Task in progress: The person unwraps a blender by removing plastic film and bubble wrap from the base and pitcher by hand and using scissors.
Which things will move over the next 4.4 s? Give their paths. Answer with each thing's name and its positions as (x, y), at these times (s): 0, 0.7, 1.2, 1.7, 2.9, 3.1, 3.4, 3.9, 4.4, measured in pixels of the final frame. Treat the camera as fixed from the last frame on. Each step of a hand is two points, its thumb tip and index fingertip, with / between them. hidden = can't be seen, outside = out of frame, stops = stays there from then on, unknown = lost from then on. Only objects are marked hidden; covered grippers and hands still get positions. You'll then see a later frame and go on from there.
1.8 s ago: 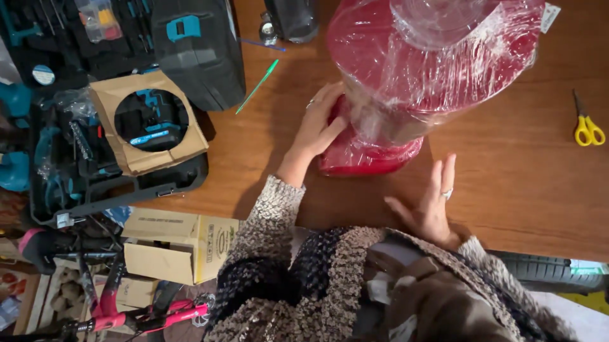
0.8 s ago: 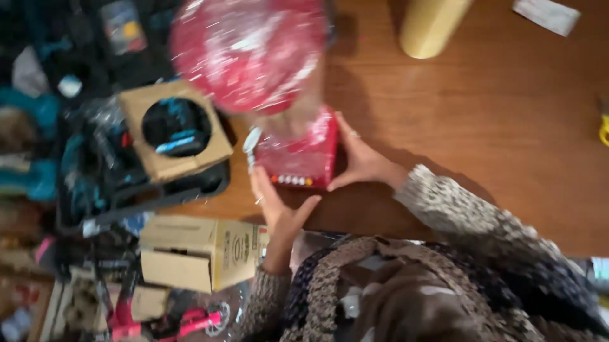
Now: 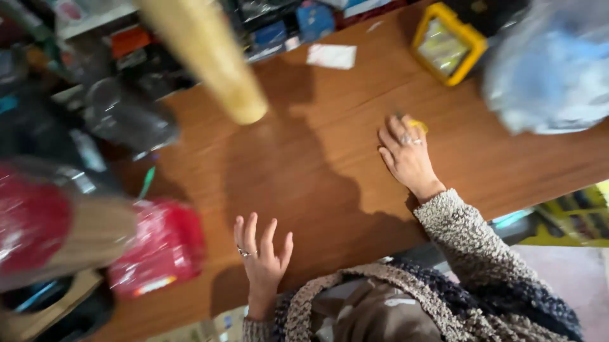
clear blender pitcher: hidden (581, 11) outside (576, 8) (336, 170) (334, 171) (329, 174) (327, 165) (335, 174)
light blue pitcher lid: hidden outside outside hidden (342, 155) (339, 153) (332, 159) (335, 148) (435, 109)
left hand: (290, 234)/(274, 221) (335, 214)/(329, 196) (335, 206)/(330, 193) (356, 199)/(339, 170) (351, 217)/(303, 146) (353, 212)/(304, 145) (353, 209)/(304, 143) (352, 208)/(298, 141) (336, 227)/(289, 164)
right hand: (380, 152)/(382, 128) (563, 89)/outside (608, 50)/outside outside (390, 214)/(397, 114) (354, 219)/(345, 158) (345, 210)/(341, 169) (348, 188)/(353, 152) (434, 127)/(449, 105)

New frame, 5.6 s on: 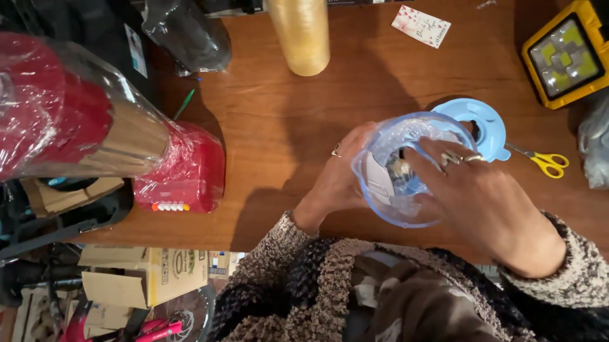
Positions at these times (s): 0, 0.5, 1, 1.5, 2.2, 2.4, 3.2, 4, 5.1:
clear blender pitcher: (407, 169) (396, 144) (382, 120) (397, 147) (401, 162) (402, 163) (402, 169) (366, 145) (268, 108)
small clear lid cap: (404, 169) (561, 129) (475, 130) (460, 130) stops
small grinder cup with blue base: hidden (392, 152) (378, 131) (396, 155) hidden hidden (407, 185) (408, 172) (391, 165)
bubble wrap sheet: (400, 143) (388, 123) (368, 106) (396, 126) (393, 138) (394, 139) (399, 152) (407, 141) (254, 88)
left hand: (391, 199)/(385, 134) (396, 191)/(376, 124) (382, 181)/(337, 107) (388, 193)/(364, 124) (391, 202)/(375, 132) (390, 204)/(375, 133) (394, 201)/(374, 141) (355, 180)/(352, 136) (300, 149)/(225, 121)
right hand: (424, 200)/(416, 152) (530, 164)/outside (467, 144)/(495, 110) (522, 136)/(547, 117) (401, 186)/(375, 147) (416, 178)/(390, 154) (420, 173)/(405, 155) (419, 175)/(399, 137) (405, 175)/(411, 172)

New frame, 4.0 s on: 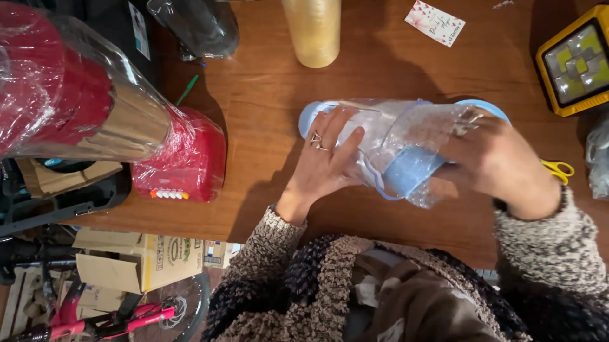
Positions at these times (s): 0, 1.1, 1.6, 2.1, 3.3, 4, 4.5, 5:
clear blender pitcher: (376, 141) (274, 100) (288, 113) (328, 139) (349, 126) (304, 93) (297, 90) (297, 90)
small grinder cup with blue base: (419, 169) (398, 161) (393, 168) (412, 172) (401, 164) stops
bubble wrap sheet: (419, 138) (260, 78) (287, 98) (350, 148) (473, 112) (508, 152) (443, 183) (451, 187)
left hand: (362, 176)/(361, 130) (306, 143)/(229, 111) (314, 161)/(239, 121) (332, 169)/(290, 118) (357, 173)/(307, 107) (329, 149)/(246, 103) (369, 168)/(378, 133) (392, 156)/(400, 139)
right hand: (430, 173)/(412, 133) (413, 172)/(419, 169) (405, 188)/(412, 180) (409, 195)/(414, 180) (540, 164)/(535, 147) outside (539, 182)/(562, 143) (537, 187)/(468, 131)

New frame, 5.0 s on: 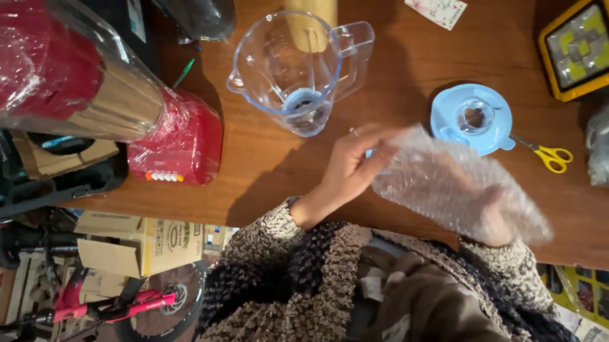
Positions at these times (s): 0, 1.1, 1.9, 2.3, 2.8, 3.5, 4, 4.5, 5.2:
bubble wrap sheet: (457, 185) (411, 149) (462, 168) (411, 192) (399, 217) (416, 216) (373, 186) (391, 207) hidden
left hand: (397, 151)/(406, 133) (365, 140)/(362, 135) (385, 182)/(391, 162) (338, 148)/(339, 143) (354, 217)/(346, 166) (407, 197)/(394, 185) (355, 133)/(367, 147) (398, 155)/(390, 177) (402, 216)/(408, 218)
right hand: (549, 188)/(477, 126) (512, 157)/(533, 156) (501, 161)/(500, 172) (481, 179)/(482, 189) (421, 225)/(442, 190) (417, 207)/(428, 207) (382, 248)/(387, 208) (387, 176)/(398, 203) (383, 175)/(370, 172)

